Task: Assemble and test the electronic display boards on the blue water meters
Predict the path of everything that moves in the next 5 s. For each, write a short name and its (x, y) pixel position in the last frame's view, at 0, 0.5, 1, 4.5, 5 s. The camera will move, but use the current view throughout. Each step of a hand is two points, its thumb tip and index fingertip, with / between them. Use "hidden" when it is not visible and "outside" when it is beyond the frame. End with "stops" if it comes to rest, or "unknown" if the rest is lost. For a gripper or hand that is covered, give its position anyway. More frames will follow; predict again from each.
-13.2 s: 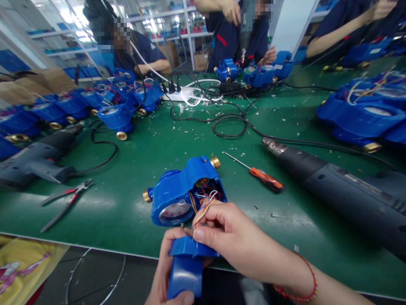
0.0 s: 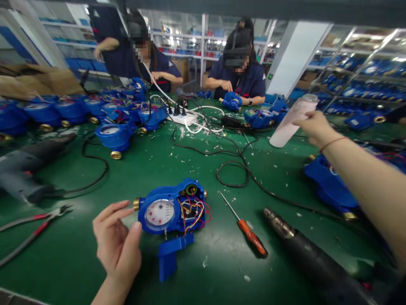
blue plastic meter cover module: (172, 254) (172, 254) (180, 241) hidden hidden
left hand: (140, 219)/(134, 215) (178, 241)/(179, 227) (184, 234)/(189, 233) unknown

